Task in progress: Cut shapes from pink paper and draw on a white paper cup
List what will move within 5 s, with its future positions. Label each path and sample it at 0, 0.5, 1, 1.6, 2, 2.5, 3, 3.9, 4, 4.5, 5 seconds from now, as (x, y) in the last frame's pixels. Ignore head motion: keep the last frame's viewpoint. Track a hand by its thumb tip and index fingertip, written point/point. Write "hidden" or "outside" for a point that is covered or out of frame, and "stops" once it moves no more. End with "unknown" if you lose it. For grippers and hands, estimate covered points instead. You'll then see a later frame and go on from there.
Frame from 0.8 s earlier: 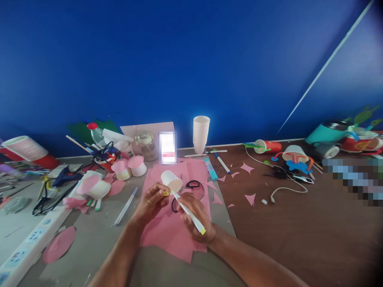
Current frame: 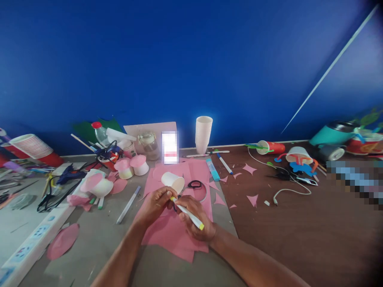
short white paper cup: (173, 183) (173, 183) (173, 183) (180, 182) (186, 166) stops
white marker with yellow ends: (189, 214) (184, 228) (187, 221) (192, 179) stops
white marker with lavender ends: (129, 205) (129, 205) (129, 205) (129, 205) (123, 214) (138, 179) (177, 195) (194, 193) stops
yellow marker cap: (174, 199) (172, 205) (174, 199) (199, 169) (195, 171) stops
left hand: (174, 191)/(176, 198) (173, 193)/(183, 191) (169, 200)/(181, 188) (162, 183)/(161, 179) (139, 190)/(140, 184) (142, 176)/(142, 172) (166, 185)/(165, 186) (178, 198)/(177, 207) (177, 198)/(176, 207) (178, 200)/(179, 201) (178, 198)/(180, 201)
right hand: (182, 215)/(173, 205) (175, 220)/(161, 218) (174, 217)/(166, 213) (197, 188)/(195, 169) (195, 189)/(191, 175) (190, 193)/(184, 183) (181, 201)/(176, 190) (184, 190)/(185, 203) (184, 190)/(185, 203) (187, 188)/(185, 200) (187, 187)/(186, 203)

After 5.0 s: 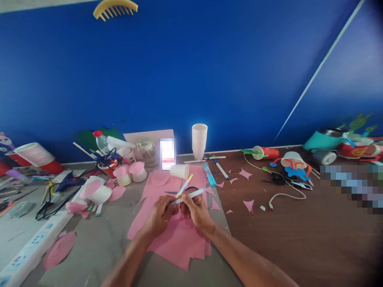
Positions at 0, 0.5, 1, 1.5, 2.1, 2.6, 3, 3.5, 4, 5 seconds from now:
white marker with lavender ends: (188, 197) (189, 196) (188, 198) (192, 201) (191, 200) (191, 205) (191, 204) (192, 203) (181, 209) (182, 232)
left hand: (175, 204)/(176, 207) (175, 203)/(178, 208) (175, 203)/(176, 211) (174, 202)/(175, 209) (172, 203)/(171, 214) (173, 200)/(172, 214) (173, 201)/(171, 214) (173, 203)/(171, 213) (167, 196)/(167, 201) (138, 184)/(139, 194)
right hand: (182, 192)/(182, 208) (183, 190)/(182, 203) (181, 194)/(182, 202) (178, 196)/(176, 204) (181, 194)/(179, 208) (178, 204)/(182, 215) (179, 202)/(183, 214) (183, 202)/(184, 212) (182, 199)/(176, 196) (168, 202)/(169, 222)

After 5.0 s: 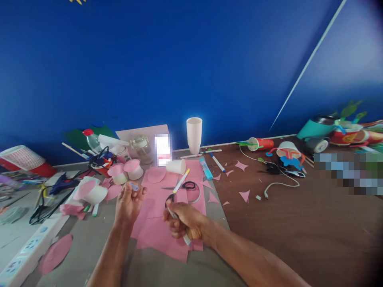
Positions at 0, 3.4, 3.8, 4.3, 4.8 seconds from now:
short white paper cup: (175, 167) (161, 187) stops
white marker with lavender ends: (180, 226) (174, 200) (184, 201) (180, 207) (181, 207)
left hand: (134, 181)/(136, 191) (163, 194)/(160, 187) (165, 196)/(165, 187) (166, 196)/(167, 189) (168, 196)/(168, 186)
right hand: (165, 198)/(167, 217) (171, 198)/(166, 186) (172, 200)/(170, 187) (173, 202)/(169, 200) (173, 200)/(168, 200)

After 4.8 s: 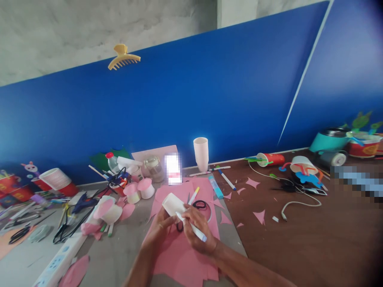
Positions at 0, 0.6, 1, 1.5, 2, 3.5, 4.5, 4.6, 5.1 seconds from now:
white marker with lavender ends: (192, 227) (191, 230) (193, 225) (195, 222) (194, 224) (196, 217) (192, 225) (191, 225) (197, 215)
right hand: (185, 220)/(180, 220) (184, 222)/(178, 222) (186, 218)/(181, 216) (188, 214)/(184, 214) (186, 217)/(183, 220) (190, 209)/(187, 211) (185, 219)/(181, 217) (185, 218)/(181, 217) (191, 207)/(188, 212)

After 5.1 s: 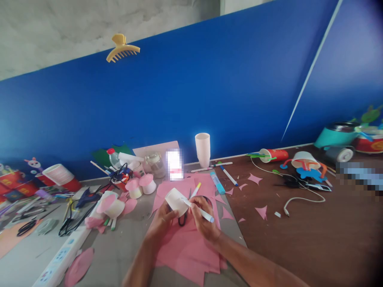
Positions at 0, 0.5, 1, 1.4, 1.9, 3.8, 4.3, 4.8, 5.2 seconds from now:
white marker with lavender ends: (199, 210) (194, 219) (196, 216) (194, 219) (197, 214) (198, 210) (197, 214) (193, 220) (200, 206)
right hand: (193, 203)/(190, 207) (187, 214)/(184, 212) (188, 210)/(185, 208) (187, 213)/(183, 212) (190, 207)/(187, 208) (191, 201)/(191, 207) (189, 207)/(187, 207) (186, 214)/(183, 218) (194, 197)/(193, 205)

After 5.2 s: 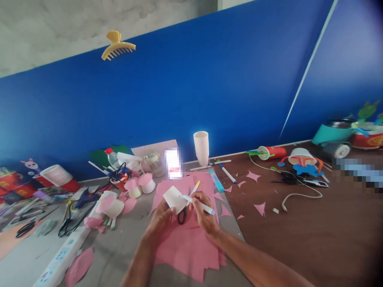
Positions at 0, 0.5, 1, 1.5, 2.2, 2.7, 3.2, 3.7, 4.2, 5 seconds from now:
white marker with lavender ends: (199, 204) (197, 207) (194, 216) (198, 205) (196, 212) (197, 209) (198, 206) (195, 214) (194, 216) (193, 219)
right hand: (193, 196)/(191, 204) (190, 200)/(189, 205) (185, 209)/(185, 215) (191, 197)/(191, 204) (188, 206)/(187, 210) unknown

